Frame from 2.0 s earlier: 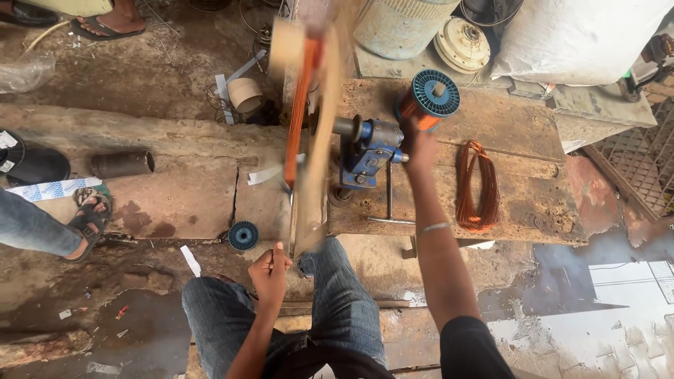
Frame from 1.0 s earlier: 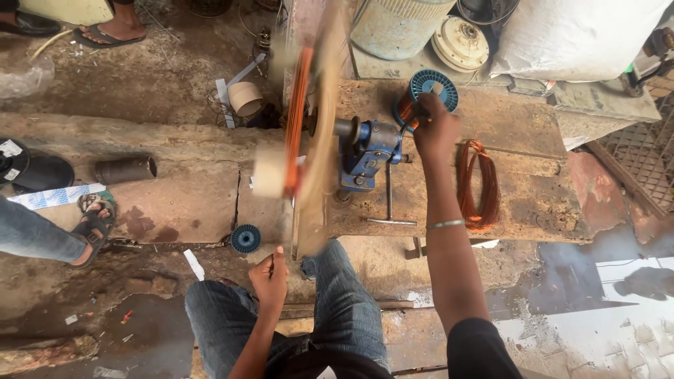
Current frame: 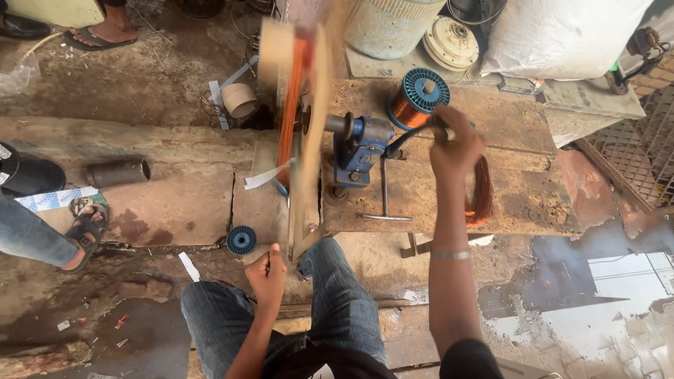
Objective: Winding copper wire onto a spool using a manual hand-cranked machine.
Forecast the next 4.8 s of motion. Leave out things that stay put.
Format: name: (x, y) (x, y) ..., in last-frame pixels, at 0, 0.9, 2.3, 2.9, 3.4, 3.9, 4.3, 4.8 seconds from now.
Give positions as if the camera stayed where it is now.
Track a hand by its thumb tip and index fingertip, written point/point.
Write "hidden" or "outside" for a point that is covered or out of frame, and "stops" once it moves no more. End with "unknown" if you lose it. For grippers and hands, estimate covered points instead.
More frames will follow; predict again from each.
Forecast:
blue crank with black handle: (419, 130) (406, 187) (423, 142) (388, 173) (421, 157) (399, 146) (395, 169) (395, 171)
wooden winding arm with cylindrical formers: (314, 122) (316, 121) (321, 123) (315, 128) (316, 128) (321, 127) stops
copper wire coil: (290, 111) (291, 115) (292, 117) (295, 140) (291, 117) (292, 115) (300, 120) (298, 107)
left hand: (277, 248)/(283, 272) (276, 251)/(282, 273) (277, 248)/(287, 265) (275, 247)/(283, 266) (275, 246)/(281, 270) (274, 244)/(271, 271) (282, 215)/(277, 245) (261, 163)/(250, 127)
right hand: (439, 122)/(438, 110) (429, 197)/(421, 190) (444, 134)/(451, 118) (388, 176)/(388, 172) (446, 148)/(440, 134) (385, 132)/(389, 116) (385, 177)/(386, 174) (371, 102)/(372, 80)

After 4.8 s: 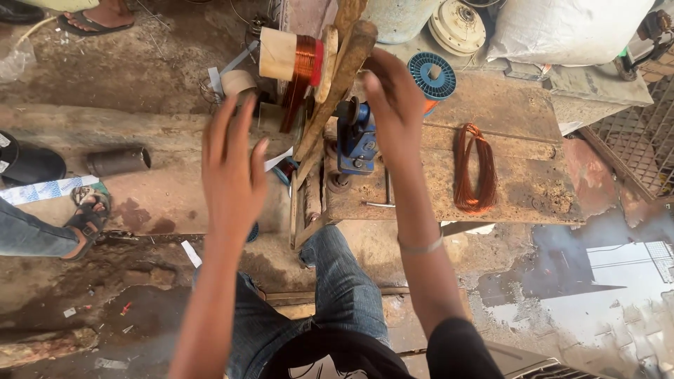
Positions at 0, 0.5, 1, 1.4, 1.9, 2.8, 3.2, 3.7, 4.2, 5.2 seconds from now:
copper wire coil: (300, 79) hidden hidden hidden (308, 86) (308, 86) (308, 86) (308, 86) (308, 86) (277, 69)
left hand: (262, 139)/(250, 100) (316, 91)/(320, 70) (288, 61)/(293, 52) (276, 81)/(289, 56) (280, 68)/(285, 62) (334, 129)/(310, 128) (280, 102)/(271, 91) (287, 108)/(298, 105) (277, 62)/(273, 65) (274, 80)/(282, 81)
right hand: (377, 73)/(378, 49) outside (303, 45)/(312, 42) (313, 71)/(306, 63) (313, 69)/(307, 61) (424, 242)/(424, 252) (403, 341)/(388, 346) (399, 54)/(395, 69) (334, 156)/(331, 164) (264, 95)/(263, 117)

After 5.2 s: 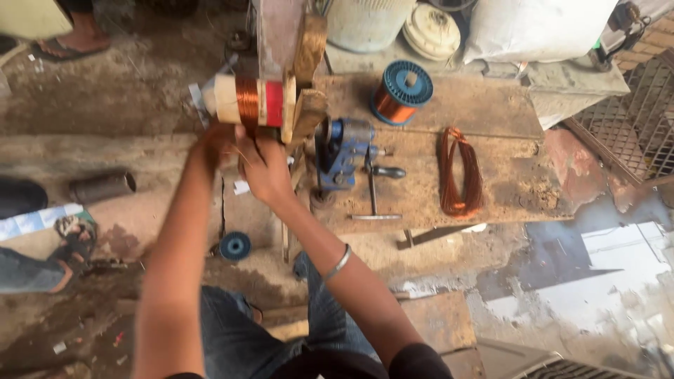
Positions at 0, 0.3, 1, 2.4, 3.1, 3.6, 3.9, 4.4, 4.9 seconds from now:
copper wire coil: (246, 105) (253, 108) (235, 95) (276, 234) (201, 251) (207, 251) (299, 262) (292, 272) (285, 252)
left hand: (251, 109)/(259, 109) (248, 99)/(258, 101) (247, 43)/(248, 68) (276, 225)/(278, 225) (285, 221)/(283, 214) (286, 224)/(283, 219) (284, 218)/(289, 211) (284, 215)/(297, 204) (277, 213)/(280, 212)
right hand: (238, 129)/(239, 150) (244, 132)/(244, 157) (237, 127)/(231, 146) (276, 243)/(294, 231) (300, 208)/(304, 205) (295, 214)/(295, 216) (302, 198)/(300, 201) (299, 202)/(291, 197) (298, 206)/(308, 205)

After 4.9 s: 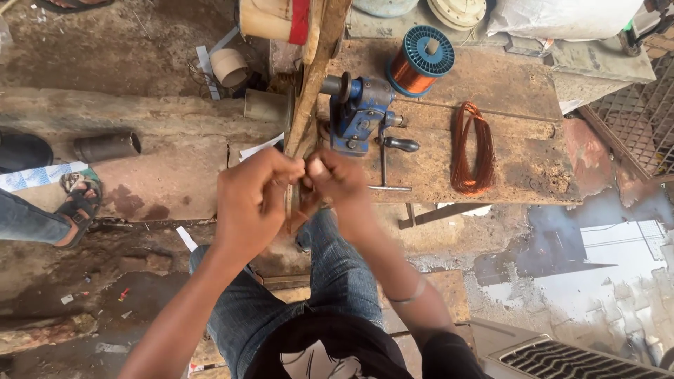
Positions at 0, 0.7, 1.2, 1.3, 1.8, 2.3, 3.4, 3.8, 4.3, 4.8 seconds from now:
blue crank with black handle: (390, 142) (390, 142) (390, 142) (390, 142) (392, 148) (394, 158) (411, 84) (396, 128) (394, 165) (416, 89)
wooden winding arm with cylindrical formers: (311, 84) (311, 84) (311, 84) (311, 84) (308, 86) (305, 91) (314, 96) (310, 93) (301, 97) (315, 95)
copper wire coil: (302, 205) (296, 186) (492, 123) (473, 134) (462, 118) stops
copper wire coil: hidden hidden hidden hidden hidden hidden hidden (285, 81) (300, 66) (291, 96)
left hand: (292, 170)/(296, 169) (220, 150)/(212, 127) (257, 127)/(259, 118) (252, 122)/(241, 103) (269, 108)/(280, 123) (278, 210)/(290, 223) (272, 216)/(284, 231) (273, 217)/(284, 236) (277, 215)/(279, 241) (278, 213)/(278, 241)
right hand: (315, 163)/(324, 164) (352, 220)/(359, 226) (491, 168)/(489, 166) (480, 184)/(484, 184) (375, 132)/(383, 144) (378, 138)/(379, 154) (438, 50)/(433, 54) (387, 130)/(390, 111) (406, 174)/(406, 171) (440, 79)/(442, 68)

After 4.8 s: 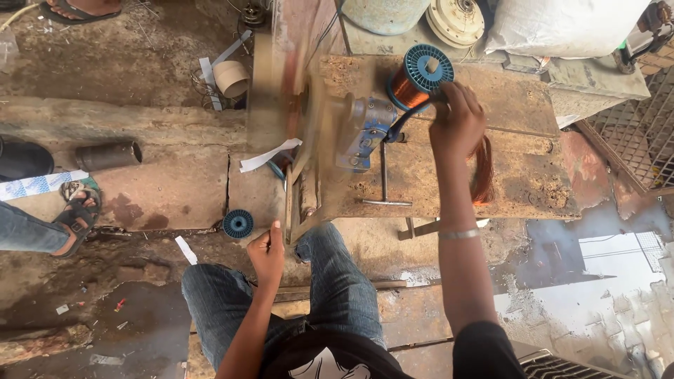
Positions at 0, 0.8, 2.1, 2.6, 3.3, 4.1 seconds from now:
blue crank with black handle: (417, 107) (382, 186) (386, 178) (425, 122) (386, 165) (415, 90)
wooden winding arm with cylindrical formers: (319, 116) (302, 120) (310, 113) (314, 117) (314, 109) (324, 103)
copper wire coil: (294, 111) (287, 99) (287, 88) (295, 116) (284, 103) (290, 100)
right hand: (440, 97)/(442, 86) (396, 185)/(393, 184) (399, 183)/(393, 182) (443, 103)/(446, 102) (389, 170)/(391, 170) (426, 85)/(424, 77)

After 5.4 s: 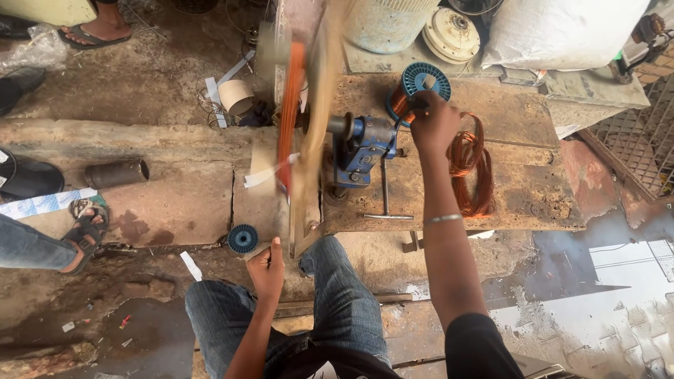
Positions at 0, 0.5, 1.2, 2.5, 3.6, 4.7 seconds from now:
blue crank with black handle: (404, 114) (384, 180) (409, 113) (402, 117) (413, 121) (421, 142)
right hand: (420, 105)/(416, 96) (393, 188)/(389, 188) (429, 102)/(429, 94) (420, 106)/(418, 95) (437, 108)/(436, 100) (443, 130)/(445, 129)

